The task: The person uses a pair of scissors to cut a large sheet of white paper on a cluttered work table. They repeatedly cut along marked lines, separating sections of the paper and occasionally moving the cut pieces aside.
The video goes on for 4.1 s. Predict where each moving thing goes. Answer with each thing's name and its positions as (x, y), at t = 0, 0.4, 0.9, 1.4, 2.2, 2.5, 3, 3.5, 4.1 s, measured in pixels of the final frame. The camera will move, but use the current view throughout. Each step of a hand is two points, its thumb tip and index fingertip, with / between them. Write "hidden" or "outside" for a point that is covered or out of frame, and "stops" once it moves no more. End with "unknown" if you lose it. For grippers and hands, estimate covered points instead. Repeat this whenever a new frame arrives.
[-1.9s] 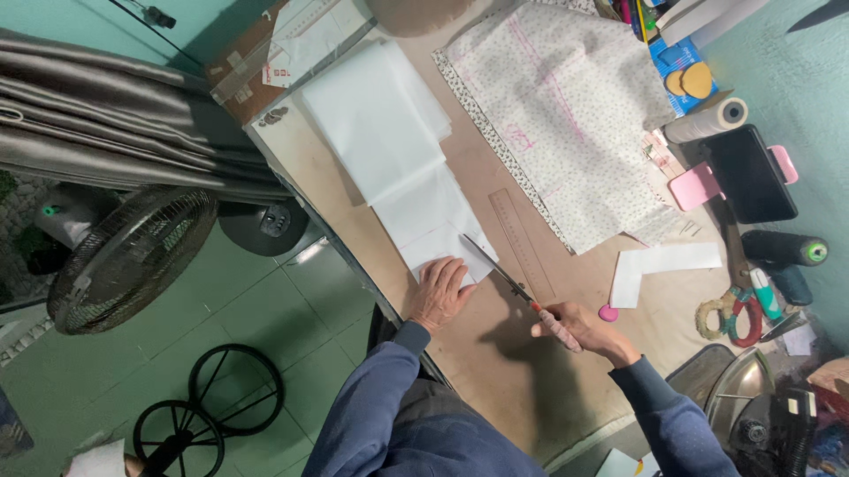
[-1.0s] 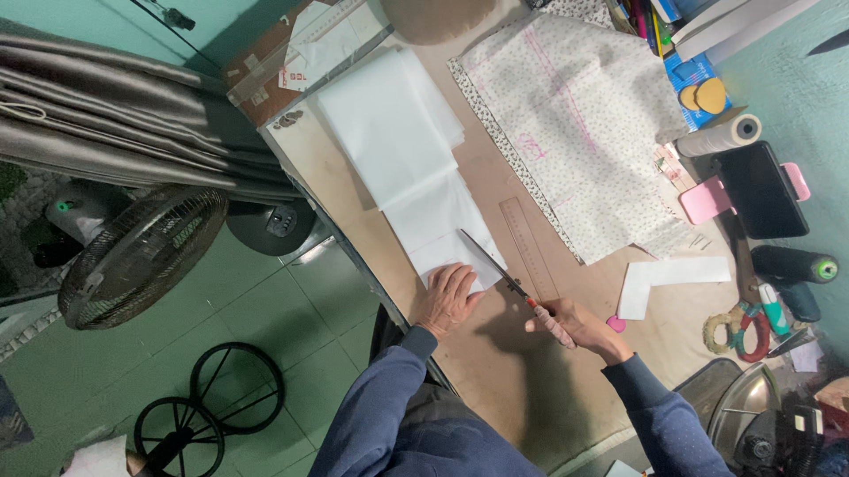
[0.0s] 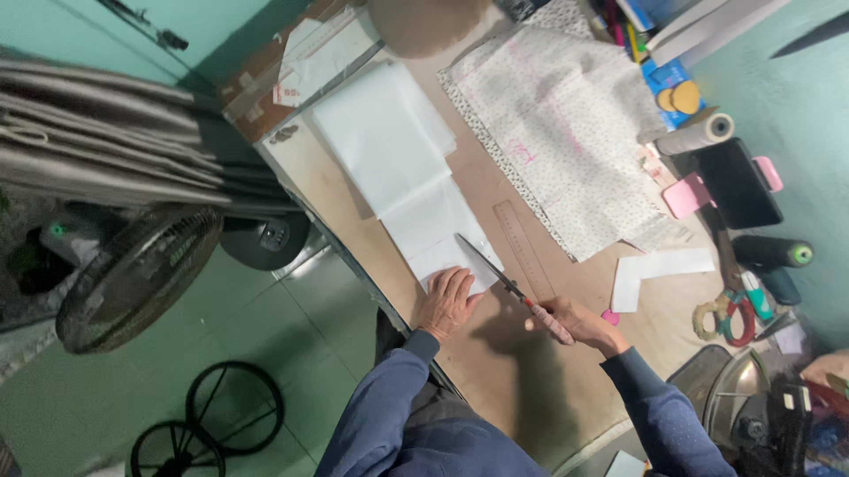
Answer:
large tailor's scissors with wrapped red handles: (515, 289) (532, 366) (422, 381) (371, 356) (372, 309) (373, 310) (373, 312) (374, 311) (379, 307)
left hand: (486, 298)/(476, 279) (482, 303)/(475, 283) (435, 236)/(449, 229) (437, 252)/(458, 242) (422, 265)/(449, 254) stops
right hand: (531, 318)/(543, 337) (535, 395)/(542, 416) (400, 399)/(392, 418) (347, 370)/(327, 389) (337, 307)/(323, 312) (335, 312)/(323, 319) (345, 321)/(324, 318) (345, 323)/(327, 317) (351, 315)/(332, 313)

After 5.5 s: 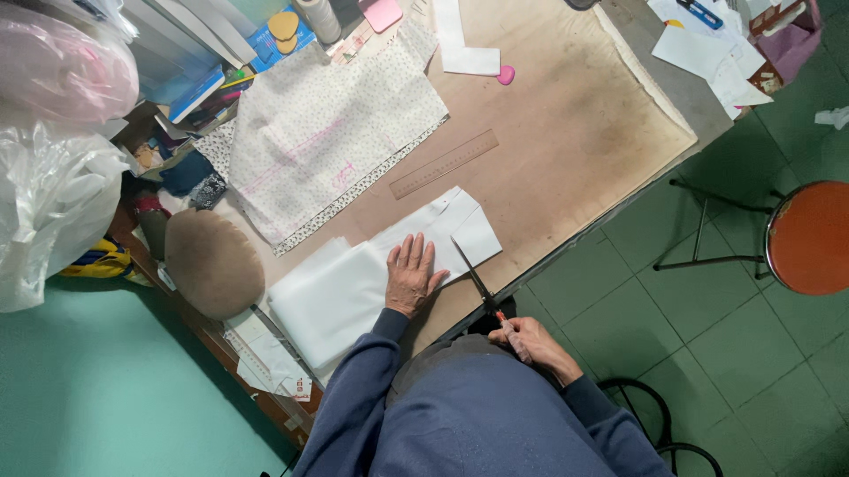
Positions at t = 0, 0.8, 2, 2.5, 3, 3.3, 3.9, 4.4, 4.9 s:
large tailor's scissors with wrapped red handles: (491, 301) (496, 306) (478, 335) (481, 334) (481, 332) (481, 333) (480, 332) (472, 316) (465, 307)
left hand: (454, 275)/(437, 244) (455, 274)/(437, 243) (435, 281)/(420, 255) stops
right hand: (496, 329)/(493, 346) (504, 335)/(503, 355) (479, 361)/(479, 380) (483, 361)/(480, 379) (483, 361)/(482, 377) (480, 362)/(482, 378) (488, 361)/(483, 378) (471, 343)/(470, 360) (471, 335)/(468, 353)

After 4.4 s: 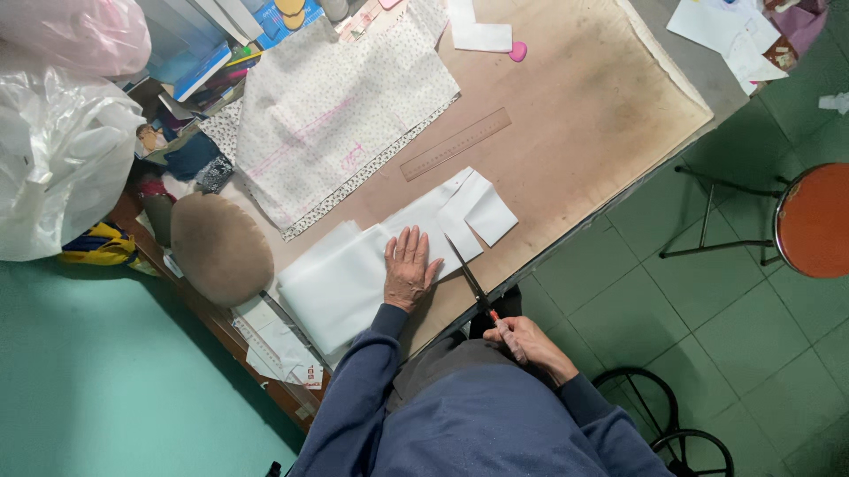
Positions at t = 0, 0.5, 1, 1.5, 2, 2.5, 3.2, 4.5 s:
large tailor's scissors with wrapped red handles: (484, 301) (478, 291) (476, 287) (474, 283) (483, 288) (578, 157) (583, 115) (583, 115)
small square white paper piece: (491, 216) (491, 216) (491, 216) (491, 216) (491, 216) (491, 216) (491, 216) (610, 64)
left hand: (448, 264)/(430, 236) (447, 262)/(429, 234) (447, 262)/(428, 234) (446, 262)/(428, 234) (445, 260)/(427, 233) (459, 231)/(454, 216) (464, 212)/(459, 203) (459, 205)/(442, 195)
right hand: (484, 328)/(483, 346) (484, 319)/(482, 338) (481, 320)/(482, 334) (476, 309)/(470, 323) (496, 318)/(507, 342) (598, 198)/(603, 190) (525, 202)/(536, 198) (608, 81)/(606, 72)

